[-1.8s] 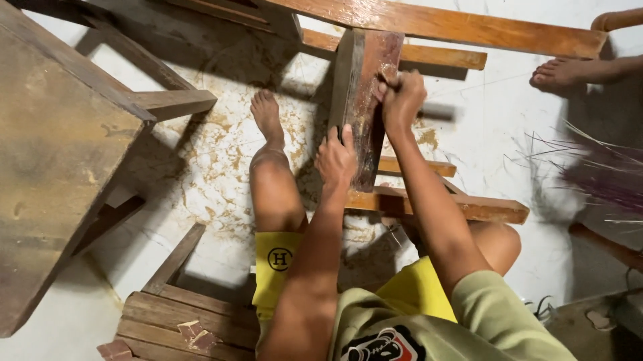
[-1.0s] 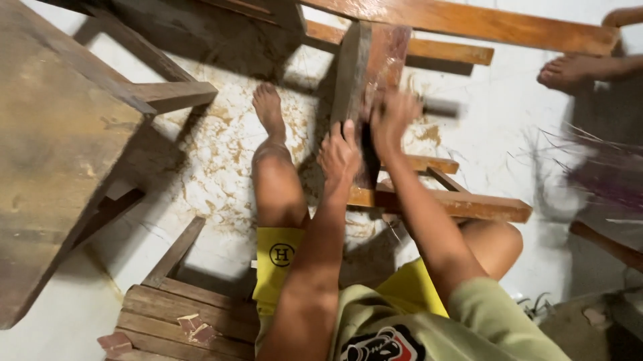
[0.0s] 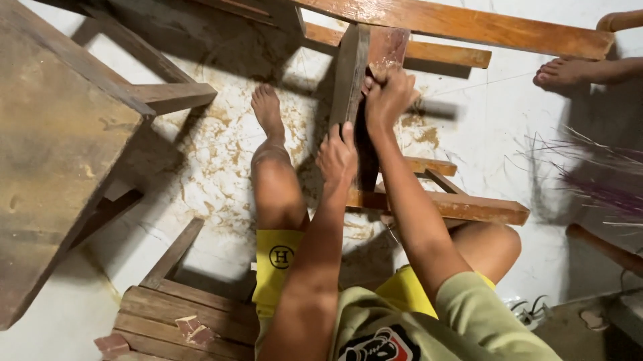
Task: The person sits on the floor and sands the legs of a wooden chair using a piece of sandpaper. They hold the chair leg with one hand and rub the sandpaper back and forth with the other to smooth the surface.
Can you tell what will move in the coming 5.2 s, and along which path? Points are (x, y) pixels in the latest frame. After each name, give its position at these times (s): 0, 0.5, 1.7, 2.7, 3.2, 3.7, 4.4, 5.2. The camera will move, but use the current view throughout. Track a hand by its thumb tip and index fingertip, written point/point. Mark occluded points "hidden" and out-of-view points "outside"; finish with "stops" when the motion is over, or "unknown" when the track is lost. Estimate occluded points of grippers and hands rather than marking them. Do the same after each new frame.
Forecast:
small reddish-brown sandpaper piece: (377, 75) (373, 93) (369, 129) (363, 130) (360, 126) (364, 128) (373, 135) (391, 130)
right hand: (373, 84)/(377, 84) (376, 94)/(376, 98) (359, 134)/(374, 130) (362, 128)/(364, 121) (357, 130)/(359, 120) (365, 131)/(366, 131) (376, 136)/(384, 136) (401, 131)/(401, 130)

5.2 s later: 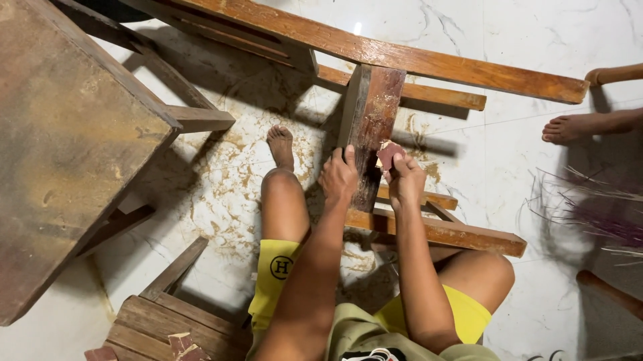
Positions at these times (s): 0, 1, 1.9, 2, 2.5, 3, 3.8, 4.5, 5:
small reddish-brown sandpaper piece: (389, 154) (381, 110) (369, 153) (371, 145) (378, 112) (374, 111) (373, 116) (370, 162) (368, 169)
right hand: (398, 156)/(399, 155) (383, 125)/(377, 124) (368, 146)/(362, 140) (368, 140)/(363, 134) (373, 117)/(368, 109) (374, 117)/(364, 109) (373, 120)/(370, 116) (381, 174)/(368, 172) (360, 174)/(372, 169)

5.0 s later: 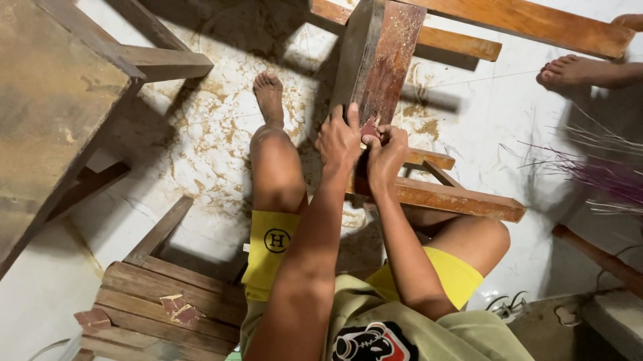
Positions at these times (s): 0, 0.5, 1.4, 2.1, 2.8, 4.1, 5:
small reddish-brown sandpaper piece: (371, 129) (378, 137) (397, 75) (380, 78) (400, 32) (399, 58) (373, 75)
right hand: (361, 135)/(375, 130) (373, 130)/(377, 133) (403, 69)/(400, 76) (397, 75)/(388, 81) (410, 35)/(399, 50) (402, 65)/(396, 73) (383, 65)/(381, 72)

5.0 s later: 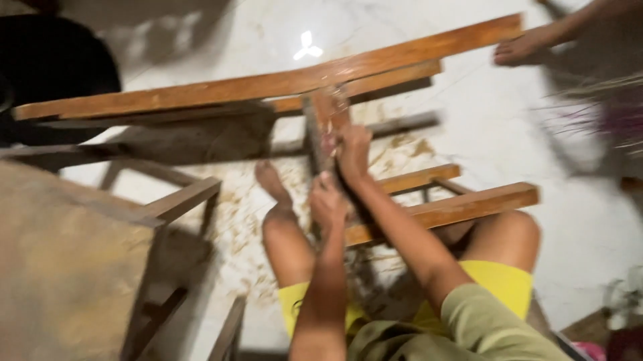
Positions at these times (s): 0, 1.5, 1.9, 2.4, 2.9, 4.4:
small reddish-brown sandpaper piece: (331, 140) (347, 161) (373, 227) (382, 255) (381, 252) (378, 225)
left hand: (326, 175)/(326, 181) (324, 169)/(325, 175) (353, 237)/(337, 222) (381, 259)/(379, 250) (376, 252)/(373, 246) (356, 248)/(356, 241)
right hand: (334, 130)/(335, 136) (342, 163)/(342, 160) (377, 225)/(376, 220) (385, 254)/(386, 251) (375, 266)/(381, 255) (381, 230)/(386, 221)

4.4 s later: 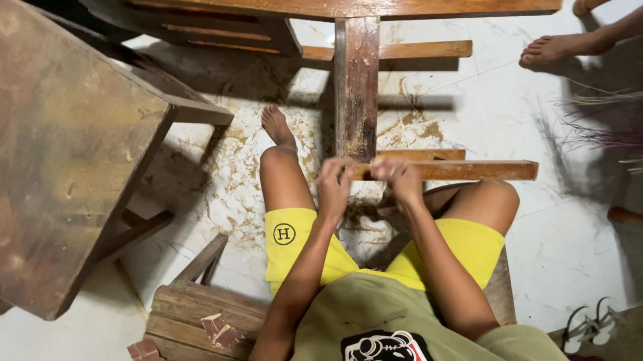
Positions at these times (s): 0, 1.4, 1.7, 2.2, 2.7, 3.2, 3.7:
small reddish-brown sandpaper piece: (376, 165) (365, 44) (362, 56) (364, 23) (363, 36) (358, 52) (360, 48)
left hand: (352, 171)/(353, 164) (344, 109)/(337, 114) (343, 107)/(336, 113) (341, 109)/(335, 113) (341, 108)/(334, 112) (342, 107)/(334, 110) (347, 120)/(342, 118)
right hand: (377, 169)/(384, 164) (364, 39)/(367, 50) (361, 50)/(367, 57) (359, 28)/(365, 33) (353, 36)/(356, 45) (354, 55)/(361, 56) (366, 51)/(368, 47)

